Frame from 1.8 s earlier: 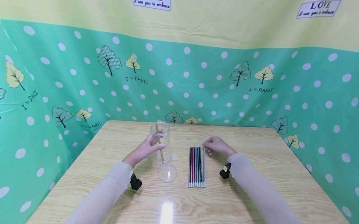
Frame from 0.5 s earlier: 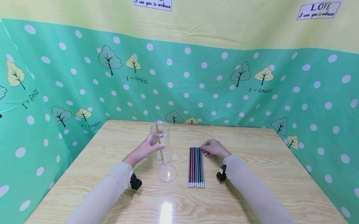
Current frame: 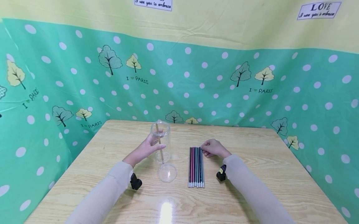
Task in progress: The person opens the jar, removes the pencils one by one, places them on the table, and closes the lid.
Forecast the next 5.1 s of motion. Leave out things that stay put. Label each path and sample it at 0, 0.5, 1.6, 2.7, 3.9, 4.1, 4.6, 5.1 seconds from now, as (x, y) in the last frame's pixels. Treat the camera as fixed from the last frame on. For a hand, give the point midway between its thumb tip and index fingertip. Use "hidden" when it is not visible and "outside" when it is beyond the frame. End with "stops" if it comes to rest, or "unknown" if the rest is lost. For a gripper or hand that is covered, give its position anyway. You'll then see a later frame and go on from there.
yellow pencil: (160, 144) (160, 144) (160, 144) (160, 144) (161, 145) (160, 143) (159, 140) (161, 134)
right hand: (200, 149) (199, 146) (174, 125) (155, 124) (154, 127) (154, 127) (156, 123) (164, 115)

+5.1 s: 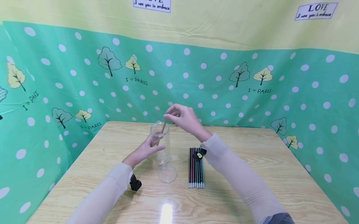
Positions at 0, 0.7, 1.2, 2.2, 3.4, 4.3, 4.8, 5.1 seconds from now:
yellow pencil: (161, 134) (169, 125) (174, 119) (187, 113) (204, 137) (208, 163) (206, 166) (206, 167)
right hand: (163, 116) (175, 106) (183, 100) (201, 91) (204, 113) (204, 140) (204, 145) (203, 147)

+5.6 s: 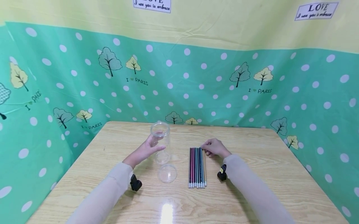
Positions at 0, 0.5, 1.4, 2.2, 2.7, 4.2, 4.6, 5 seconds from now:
right hand: (200, 148) (200, 148) (200, 148) (194, 141) (184, 144) (165, 175) (166, 176) (168, 174)

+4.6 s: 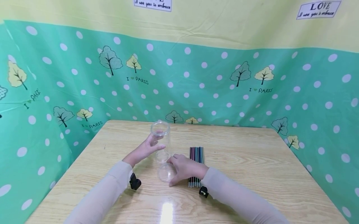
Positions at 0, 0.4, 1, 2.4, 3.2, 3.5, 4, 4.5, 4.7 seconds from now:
clear round jar lid: (167, 172) (168, 171) (173, 160) (179, 143) (174, 129) (168, 127) (164, 125) (161, 126) (161, 126)
right hand: (165, 175) (168, 173) (172, 161) (178, 143) (171, 129) (166, 127) (162, 126) (159, 126) (158, 126)

